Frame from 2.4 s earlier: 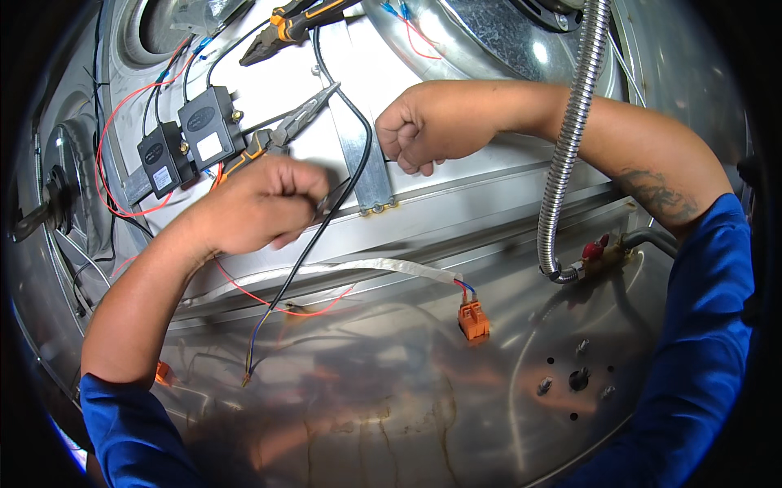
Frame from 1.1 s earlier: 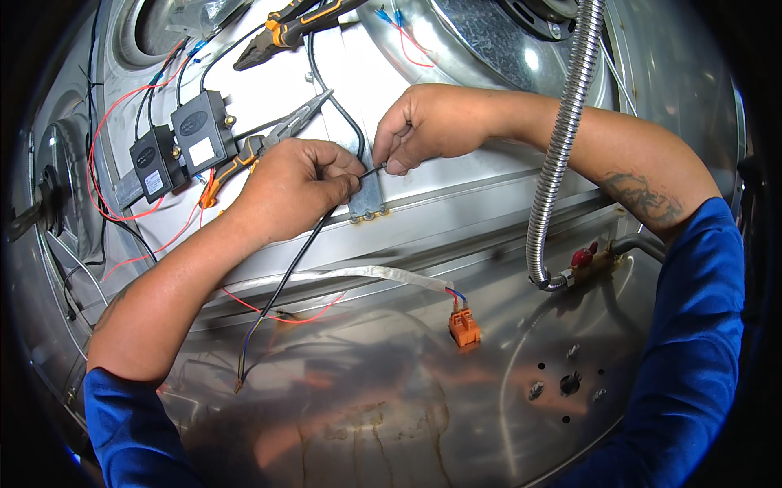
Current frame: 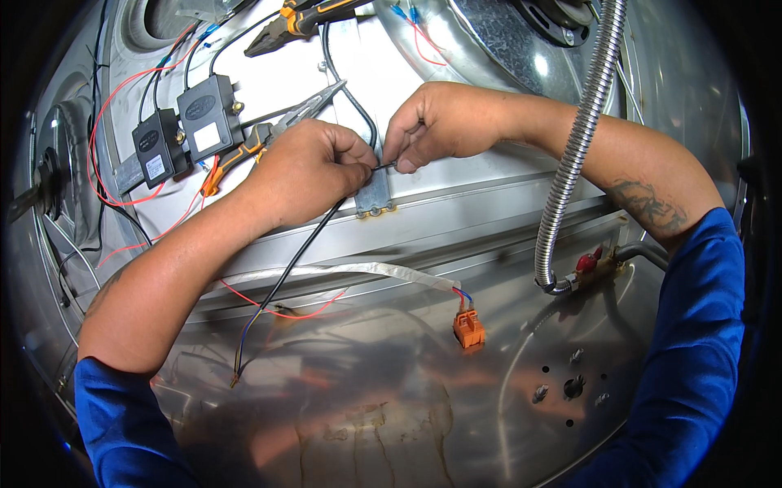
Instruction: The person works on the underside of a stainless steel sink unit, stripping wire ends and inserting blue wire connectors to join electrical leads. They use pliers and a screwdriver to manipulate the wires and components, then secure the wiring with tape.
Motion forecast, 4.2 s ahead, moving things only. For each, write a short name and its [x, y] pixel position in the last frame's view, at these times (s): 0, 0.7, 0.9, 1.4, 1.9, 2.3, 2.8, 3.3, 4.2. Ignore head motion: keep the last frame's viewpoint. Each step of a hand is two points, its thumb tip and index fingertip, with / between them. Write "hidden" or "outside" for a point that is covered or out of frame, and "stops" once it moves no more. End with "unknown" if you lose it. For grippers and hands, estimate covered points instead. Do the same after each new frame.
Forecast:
black sheathed cable: [342, 201] [342, 201] [342, 202] [344, 203] [344, 202] [364, 166] [351, 194] [375, 218] [371, 220]
black zip tie: [382, 166] [383, 165] [382, 166] [382, 166] [382, 166] [387, 164] [365, 172] [360, 175] [379, 173]
left hand: [362, 176]/[365, 177] [363, 176]/[364, 174] [363, 176]/[365, 176] [363, 175]/[366, 175] [363, 176]/[366, 174] [366, 174]/[365, 149] [337, 228]/[322, 210] [381, 248]/[360, 265] [354, 310]/[371, 304]
right hand: [400, 172]/[389, 164] [403, 173]/[392, 164] [401, 172]/[391, 163] [402, 173]/[390, 164] [402, 173]/[392, 163] [402, 173]/[407, 169] [393, 166]/[408, 177] [377, 172]/[388, 188] [521, 101]/[526, 94]

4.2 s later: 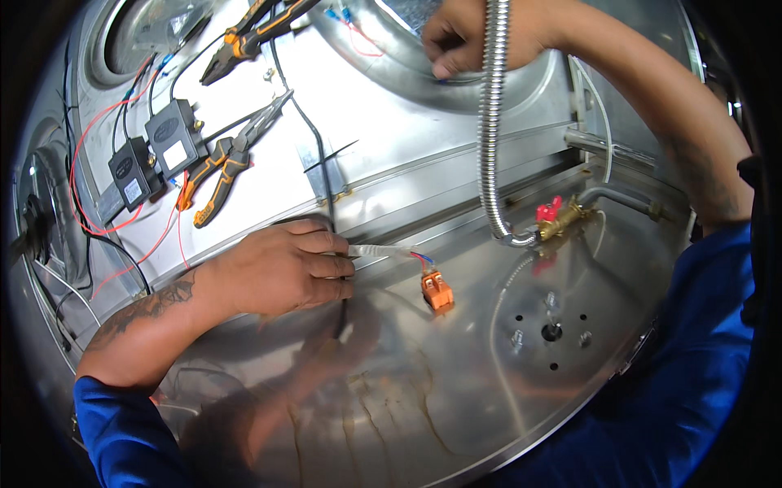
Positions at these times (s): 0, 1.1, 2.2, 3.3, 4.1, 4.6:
black sheathed cable: [331, 207] [309, 198] [335, 215] [323, 217] [378, 274] [283, 222]
left hand: [329, 293]/[345, 286] [349, 233]/[359, 231] [374, 268]/[383, 259] [358, 274]/[359, 262] [359, 280]/[365, 267] [250, 198]/[262, 203]
right hand: [449, 73]/[456, 66] [443, 203]/[393, 162] [455, 280]/[435, 273] [456, 258]/[449, 252] [465, 236]/[468, 233] [323, 115]/[315, 107]

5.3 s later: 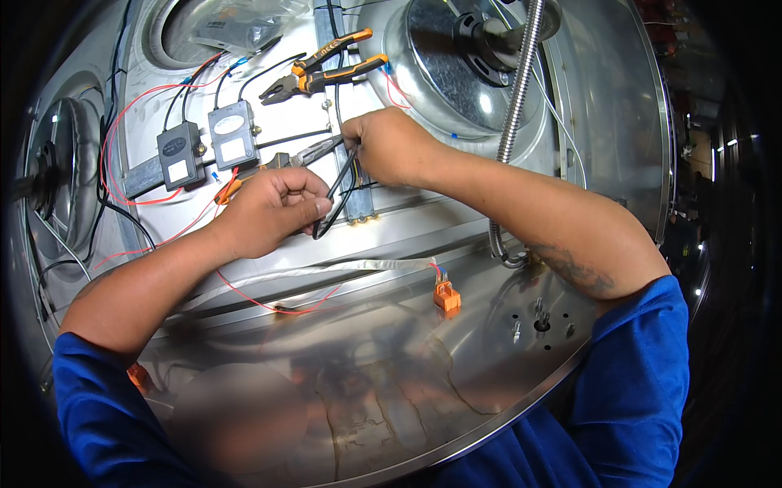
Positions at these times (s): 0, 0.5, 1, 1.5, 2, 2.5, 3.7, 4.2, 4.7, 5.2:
black sheathed cable: [330, 220] [322, 223] [319, 221] [353, 188] [359, 188] [362, 196] [365, 189] [380, 211] [388, 217] [361, 198]
orange-handled needle-nose pliers: [288, 160] [288, 160] [288, 160] [288, 160] [288, 160] [288, 160] [288, 160] [232, 172] hidden [693, 371]
left hand: [327, 207]/[328, 207] [330, 181]/[323, 193] [328, 177]/[321, 181] [321, 194]/[324, 177] [397, 269]/[420, 256] [420, 295]/[437, 288] [360, 214]/[377, 215] [347, 192]/[359, 185] [378, 194]/[386, 196] [381, 154]/[385, 125]
right hand: [362, 153]/[350, 150] [393, 182]/[375, 176] [373, 228]/[375, 223] [405, 277]/[402, 273] [471, 288]/[456, 282] [496, 317]/[486, 317] [339, 108]/[325, 96] [330, 144]/[323, 128] unknown

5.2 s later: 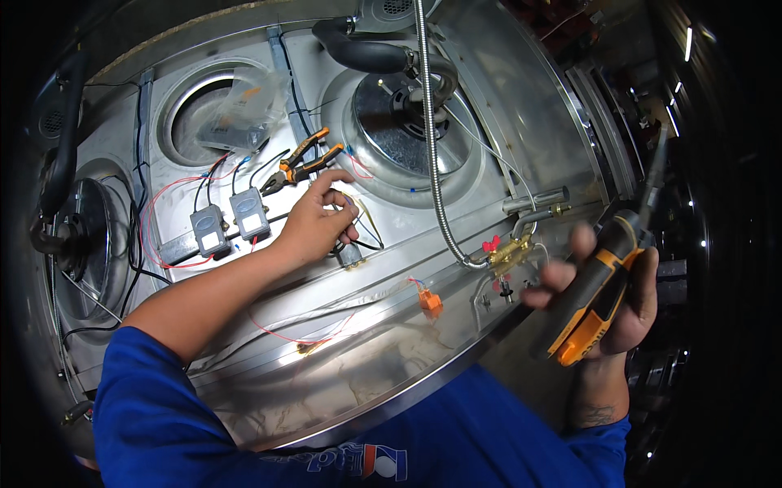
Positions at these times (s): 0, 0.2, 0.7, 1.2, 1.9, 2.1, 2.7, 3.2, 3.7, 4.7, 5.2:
black sheathed cable: [348, 244] [343, 241] [342, 239] [350, 244] [352, 230] [337, 238] [355, 238] [368, 234] [360, 236] [344, 243] [346, 245]
orange-handled needle-nose pliers: [621, 242] [556, 197] [344, 169] [401, 193] [386, 180] [433, 146] [471, 156] [437, 151] [378, 193] [375, 220] [376, 227]
left hand: [355, 210]/[354, 190] [356, 202]/[359, 198] [333, 208]/[325, 201] [356, 195]/[350, 183] [357, 193]/[350, 198] [327, 222]/[328, 215] [346, 233]/[346, 239] [359, 235]/[360, 237] [360, 227]/[363, 232] [360, 229]/[360, 237] [358, 235]/[358, 242]
right hand: [662, 250]/[603, 207] [560, 225]/[537, 173] [356, 220]/[359, 215] [374, 183]/[378, 181] [364, 161]/[355, 155] [440, 151]/[394, 107] [493, 163]/[486, 157] [454, 146]/[441, 141] [398, 187]/[378, 182] [379, 196]/[373, 193] [383, 200]/[380, 194]

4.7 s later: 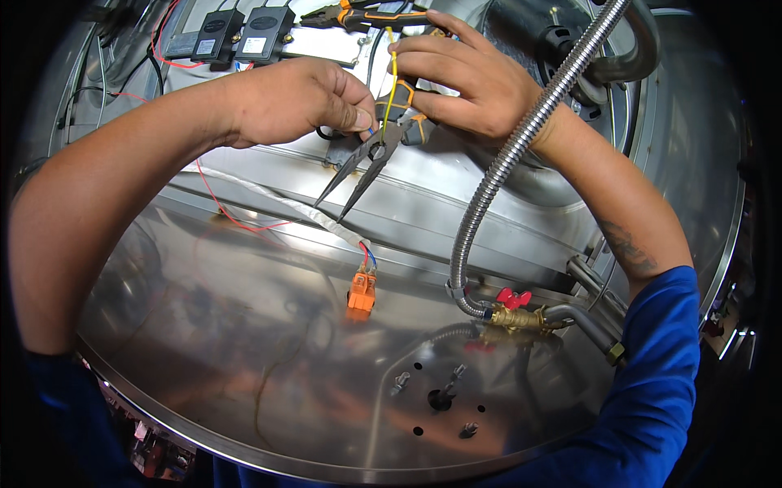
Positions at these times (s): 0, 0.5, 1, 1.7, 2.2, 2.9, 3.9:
black sheathed cable: [336, 132] [338, 136] [367, 152] [370, 150] [320, 133] [296, 116] [273, 96]
orange-handled needle-nose pliers: [390, 129] [387, 140] [387, 148] [428, 100] [493, 135] [331, 210] [271, 144]
left hand: [368, 129]/[367, 140] [363, 135]/[360, 145] [362, 144]/[363, 158] [354, 127]/[351, 134] [229, 94]/[235, 85] [253, 29]/[260, 30] [264, 60]/[291, 59]
right hand: [433, 108]/[426, 95] [436, 118]/[437, 106] [436, 127]/[433, 113] [436, 143]/[452, 134] [520, 180]/[527, 164] [374, 253]/[411, 225] [305, 66]/[311, 85]

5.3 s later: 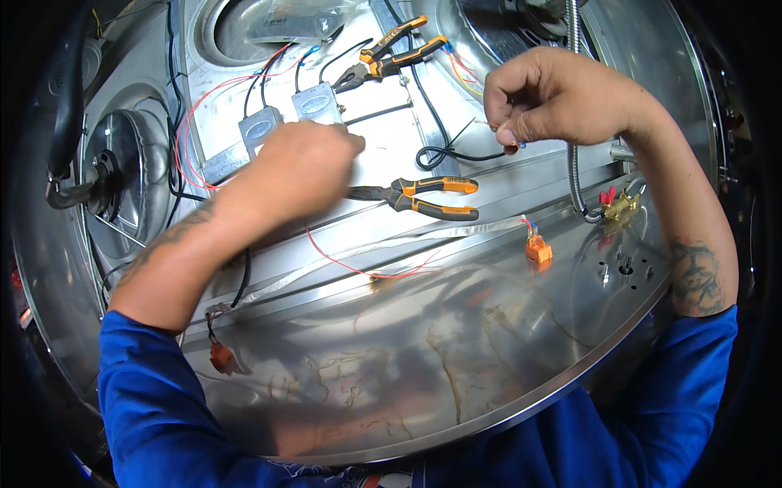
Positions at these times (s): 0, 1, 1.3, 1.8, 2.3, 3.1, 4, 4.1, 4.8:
black sheathed cable: [442, 154] [458, 154] [467, 155] [461, 154] [450, 158] [451, 156] [441, 151] stops
thin red wire: [332, 259] [308, 268] [330, 253] [275, 227] [303, 20] [276, 16] [351, 102] [388, 209] [388, 209]
thin red wire: hidden hidden [313, 222] [342, 133] [323, 65] [309, 99] [228, 45] [235, 19] [408, 10]
left hand: [345, 179]/[347, 167] [316, 167]/[316, 157] [336, 190]/[351, 188] [343, 177]/[360, 167] [330, 36]/[345, 48] [337, 27]/[355, 86] outside outside outside
right hand: [502, 143]/[510, 139] [500, 121]/[493, 92] [495, 127]/[491, 106] [504, 122]/[488, 109] [486, 178]/[476, 149] [571, 189]/[536, 189] [510, 197]/[501, 194] [521, 193]/[506, 190] [512, 248]/[493, 247]

